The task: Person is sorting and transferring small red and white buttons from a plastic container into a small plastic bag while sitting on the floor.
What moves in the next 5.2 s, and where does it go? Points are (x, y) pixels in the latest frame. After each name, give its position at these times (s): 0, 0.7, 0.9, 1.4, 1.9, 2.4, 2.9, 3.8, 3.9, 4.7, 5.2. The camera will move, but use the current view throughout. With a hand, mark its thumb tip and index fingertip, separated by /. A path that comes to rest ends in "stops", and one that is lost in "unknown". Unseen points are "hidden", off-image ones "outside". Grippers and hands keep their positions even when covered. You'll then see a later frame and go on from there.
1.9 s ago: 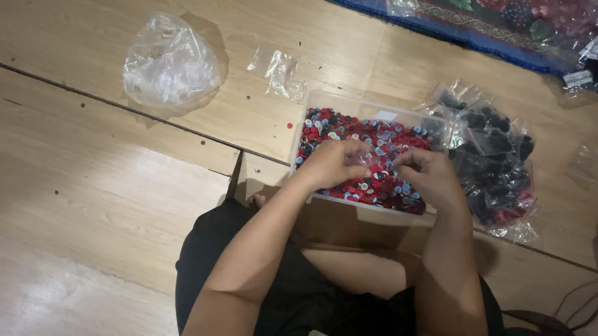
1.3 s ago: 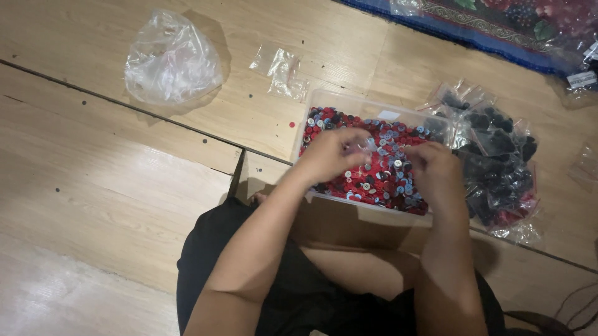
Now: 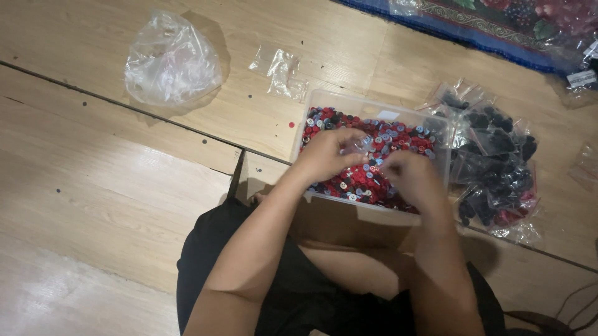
small clear zip bag: (356, 147) (347, 135) (346, 133) (348, 141) (365, 161) (351, 140) (355, 144) (371, 167) (371, 167) (343, 133) (341, 134)
left hand: (364, 162)/(364, 140) (354, 147)/(358, 125) (357, 141)/(358, 122) (352, 155)/(357, 130) (369, 179)/(377, 153) (357, 154)/(360, 129) (361, 159)/(363, 136) (374, 186)/(380, 160) (373, 185)/(380, 160) (352, 147)/(354, 121) (349, 149)/(352, 123)
right hand: (386, 177)/(384, 173) (377, 174)/(374, 168) (374, 179)/(370, 176) (385, 164)/(384, 159) (378, 161)/(373, 156) (389, 164)/(385, 149) (380, 174)/(379, 168) (396, 162)/(388, 157) (396, 162)/(389, 153) (385, 171)/(378, 166) (396, 172)/(390, 166)

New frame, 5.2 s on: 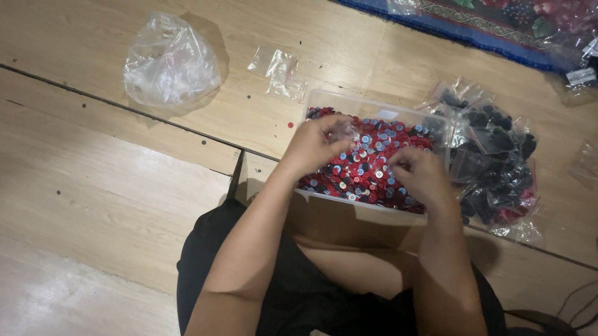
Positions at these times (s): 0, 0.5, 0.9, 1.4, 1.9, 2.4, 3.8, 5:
small clear zip bag: (341, 133) (362, 158) (362, 155) (360, 154) (353, 148) (359, 154) (355, 148) (368, 164)
left hand: (350, 149)/(352, 123) (364, 174)/(371, 149) (363, 172)/(370, 147) (358, 167)/(366, 145) (352, 158)/(360, 136) (360, 171)/(367, 147) (357, 162)/(365, 138) (369, 182)/(377, 157)
right hand: (396, 172)/(390, 166) (380, 163)/(375, 153) (384, 156)/(379, 149) (375, 167)/(371, 164) (366, 174)/(363, 166) (391, 161)/(387, 156) (405, 168)/(399, 158) (393, 161)/(388, 158)

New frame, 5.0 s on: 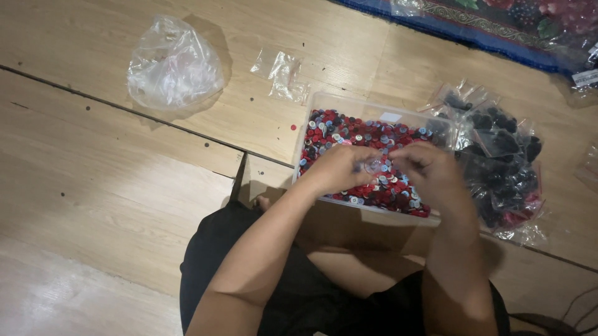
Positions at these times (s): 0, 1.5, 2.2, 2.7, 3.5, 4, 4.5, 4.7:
small clear zip bag: (370, 165) (372, 162) (380, 155) (376, 157) (470, 141) (484, 134) stops
small clear zip bag: (290, 91) (290, 91) (290, 91) (290, 91) (290, 91) (283, 97) (283, 104) (284, 104)
left hand: (371, 183)/(379, 158) (375, 176)/(383, 145) (369, 160)/(372, 152) (372, 158)/(376, 155) (285, 109)/(286, 92) (296, 115)/(294, 114) (297, 117)/(293, 116) (297, 118)/(291, 112)
right hand: (395, 162)/(390, 159) (379, 165)/(378, 151) (390, 157)/(392, 152) (380, 159)/(382, 157) (482, 139)/(481, 132) (408, 147)/(406, 141) (387, 165)/(384, 157) (388, 164)/(386, 157)

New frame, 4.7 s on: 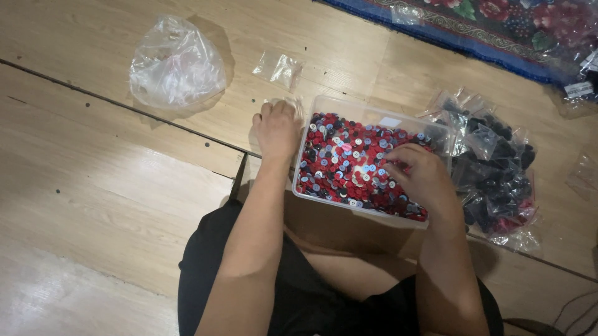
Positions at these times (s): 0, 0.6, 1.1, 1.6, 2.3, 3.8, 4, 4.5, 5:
small clear zip bag: (288, 106) (306, 101) (363, 155) (366, 152) (361, 159) (364, 162) (365, 166) (363, 162) (356, 148)
left hand: (299, 121)/(293, 115) (300, 97)/(307, 99) (370, 168)/(375, 144) (357, 164)/(355, 158) (359, 172)/(355, 169) (361, 172)/(364, 160) (358, 171)/(364, 167) (365, 172)/(367, 156) (359, 155)/(363, 141)
right hand: (387, 169)/(386, 162) (385, 167)/(384, 159) (378, 160)/(376, 162) (370, 158)/(373, 142) (362, 165)/(362, 162) (364, 167)/(371, 168) (363, 176)/(369, 172) (369, 166)/(371, 171) (409, 172)/(397, 151)

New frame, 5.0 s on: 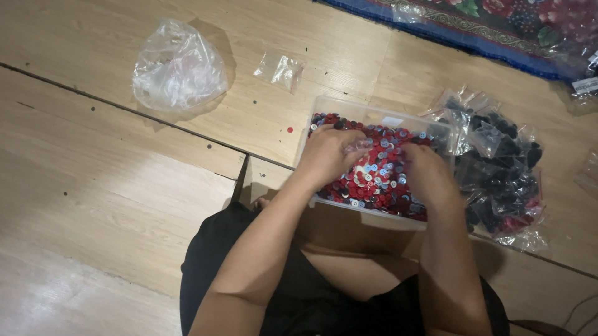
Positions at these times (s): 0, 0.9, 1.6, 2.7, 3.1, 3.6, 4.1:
small clear zip bag: (357, 148) (365, 150) (358, 155) (371, 163) (347, 134) (351, 148) (350, 141)
left hand: (361, 155)/(365, 140) (364, 160)/(370, 141) (360, 173)/(368, 147) (371, 183)/(378, 155) (355, 149)/(357, 124) (356, 164)/(363, 138) (357, 156)/(362, 132)
right hand: (413, 171)/(401, 150) (381, 155)/(379, 149) (395, 169)/(392, 162) (396, 158)/(396, 152) (380, 171)/(374, 168) (390, 165)/(384, 162) (368, 157)/(362, 154)

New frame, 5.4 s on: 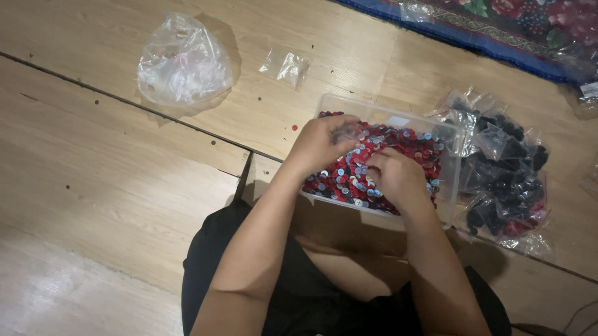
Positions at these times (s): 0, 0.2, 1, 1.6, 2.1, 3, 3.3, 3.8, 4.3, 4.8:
small clear zip bag: (347, 133) (353, 138) (371, 164) (342, 130) (346, 135) (364, 162) (353, 143) (352, 142) (352, 147) (366, 162)
left hand: (355, 149)/(358, 124) (358, 151)/(364, 129) (375, 181)/(382, 156) (352, 145)/(354, 118) (355, 149)/(357, 124) (364, 181)/(376, 156) (358, 160)/(365, 133) (356, 155)/(363, 130) (360, 161)/(366, 136) (368, 179)/(377, 156)
right hand: (371, 173)/(369, 167) (369, 176)/(369, 173) (397, 164)/(394, 158) (367, 168)/(363, 162) (374, 175)/(368, 173) (384, 162)/(377, 162) (384, 164)/(379, 161) (409, 172)/(400, 171) (378, 182)/(379, 179) (403, 178)/(409, 178)

